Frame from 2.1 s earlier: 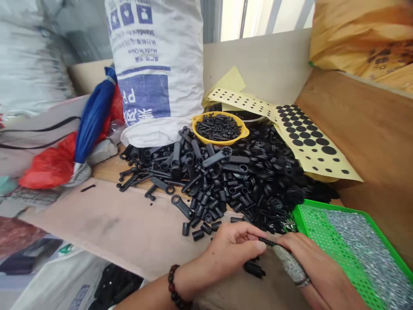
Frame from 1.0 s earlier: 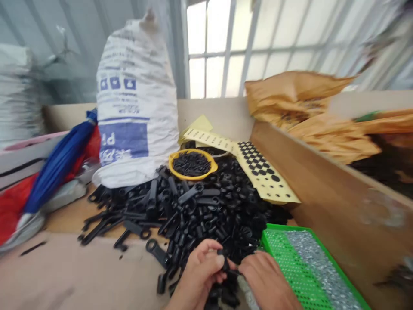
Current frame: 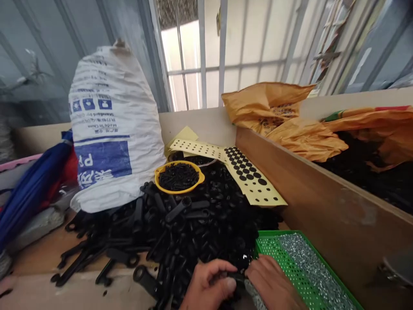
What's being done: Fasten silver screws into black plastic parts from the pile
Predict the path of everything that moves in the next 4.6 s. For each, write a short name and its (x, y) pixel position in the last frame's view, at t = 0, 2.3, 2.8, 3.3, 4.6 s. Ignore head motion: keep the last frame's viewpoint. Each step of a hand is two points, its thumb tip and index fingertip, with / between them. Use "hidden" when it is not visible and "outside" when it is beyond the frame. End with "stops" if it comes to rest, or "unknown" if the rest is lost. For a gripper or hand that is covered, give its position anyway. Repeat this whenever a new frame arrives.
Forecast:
ribbed black plastic pin: (241, 277) hidden hidden hidden (241, 294)

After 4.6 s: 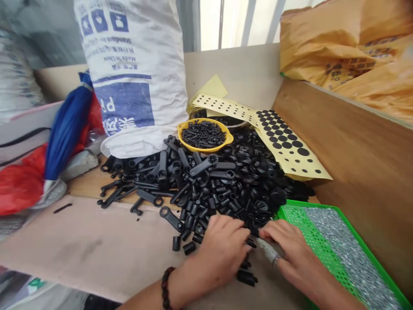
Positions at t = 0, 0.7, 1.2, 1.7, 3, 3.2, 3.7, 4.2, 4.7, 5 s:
black plastic cylinder sleeve: hidden hidden (226, 238) (243, 246) (249, 252) (252, 256) (242, 247) (248, 254) (250, 255) (248, 259)
ribbed black plastic pin: (254, 238) (257, 248) (246, 242) (253, 244) (256, 250) (254, 249) (251, 247) hidden hidden hidden
left hand: (247, 244)/(249, 241) (213, 240)/(216, 242) (223, 245)/(235, 232) (245, 253)/(254, 241) (251, 256)/(258, 249) (248, 261)/(257, 254) (245, 251)/(252, 245) (250, 259)/(256, 251) (245, 258)/(256, 250) (250, 263)/(257, 254)
right hand: (279, 251)/(264, 245) (280, 265)/(258, 249) (265, 258)/(250, 250) (265, 257)/(252, 253) (265, 262)/(252, 261) (265, 264)/(254, 267) (265, 261)/(250, 255) (265, 265)/(255, 270) (259, 259)/(255, 272) (266, 270)/(253, 270)

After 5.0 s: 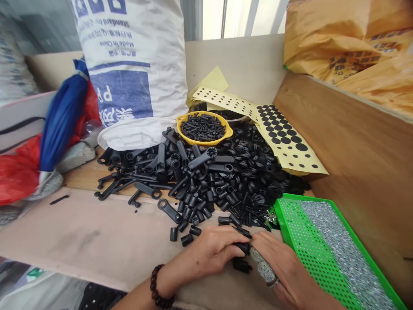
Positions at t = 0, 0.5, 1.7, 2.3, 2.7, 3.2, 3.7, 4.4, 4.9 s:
black plastic cylinder sleeve: (243, 248) (243, 245) (234, 231) (235, 247) (233, 251) (209, 251) (200, 247) stops
ribbed black plastic pin: hidden hidden (242, 229) hidden hidden hidden (208, 250) stops
left hand: (245, 252)/(252, 243) (243, 249)/(248, 242) (234, 233)/(240, 230) (234, 248)/(242, 243) (236, 253)/(244, 249) (205, 252)/(213, 251) (192, 248)/(199, 244) (193, 230)/(197, 236) (193, 229)/(205, 220)
right hand: (260, 259)/(247, 259) (256, 258)/(246, 254) (261, 244)/(245, 242) (252, 258)/(237, 253) (254, 266)/(242, 266) (284, 254)/(261, 237) (274, 238)/(254, 227) (275, 243)/(262, 240) (274, 245)/(252, 230)

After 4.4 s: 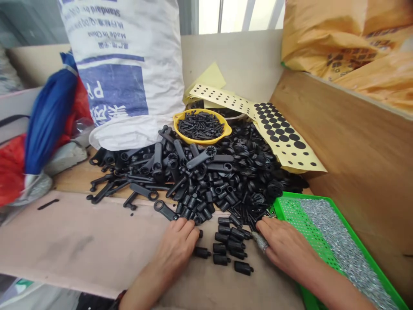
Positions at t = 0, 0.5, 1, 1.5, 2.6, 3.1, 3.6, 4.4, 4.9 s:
black plastic cylinder sleeve: (199, 233) (199, 227) (214, 222) (244, 222) (259, 237) (262, 241) (260, 244) (255, 246) (257, 247)
ribbed black plastic pin: hidden hidden hidden (272, 219) (269, 235) (273, 245) (270, 248) (263, 250) (266, 251)
left hand: (193, 233)/(197, 239) (193, 233)/(205, 223) (218, 223)/(219, 214) (244, 218)/(242, 217) (263, 232)/(259, 232) (268, 242)/(264, 238) (260, 243)/(263, 241) (257, 241)/(256, 242) (260, 249)/(262, 244)
right hand: (276, 243)/(263, 240) (275, 245)/(252, 230) (274, 248)/(252, 237) (304, 246)/(276, 222) (275, 245)/(269, 255) (275, 247)/(271, 269) (275, 260)/(264, 270) (273, 264)/(261, 268) (270, 256)/(269, 274)

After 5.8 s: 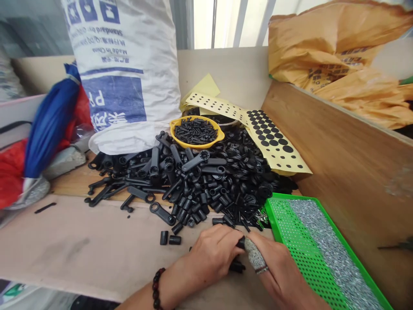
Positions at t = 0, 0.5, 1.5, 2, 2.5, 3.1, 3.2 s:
black plastic cylinder sleeve: (241, 245) (234, 239) (208, 238) (197, 237) hidden hidden hidden
black plastic cylinder sleeve: hidden hidden hidden hidden (219, 225) (235, 223) (242, 225)
ribbed black plastic pin: hidden hidden hidden hidden (237, 234) (252, 235) (253, 229)
left hand: (243, 248)/(244, 248) (236, 244)/(238, 241) (198, 233)/(204, 236) (187, 231)/(194, 229) (217, 231)/(228, 220) (237, 219)/(235, 215) (243, 221)/(241, 218)
right hand: (251, 250)/(247, 257) (244, 248)/(238, 253) (276, 247)/(259, 240) (263, 234)/(253, 238) (256, 244)/(251, 248) (261, 241)/(254, 243) (261, 239)/(252, 240)

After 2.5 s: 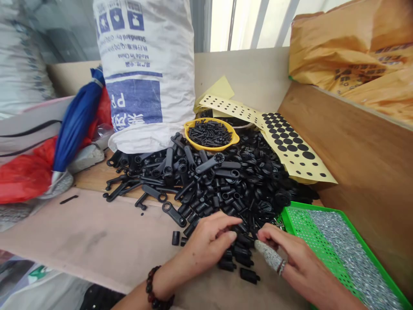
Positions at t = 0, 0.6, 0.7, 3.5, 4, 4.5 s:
black plastic cylinder sleeve: (234, 229) (252, 228) (259, 232) (262, 276) (269, 280) (251, 255)
ribbed black plastic pin: (252, 240) (269, 242) (270, 237) hidden (277, 279) (259, 257)
left hand: (232, 235)/(243, 225) (255, 225)/(252, 221) (262, 228)/(258, 224) (275, 297)/(276, 279) (282, 290)/(272, 273) (255, 260)/(261, 256)
right hand: (273, 253)/(268, 256) (281, 250)/(273, 252) (281, 248)/(271, 248) unknown

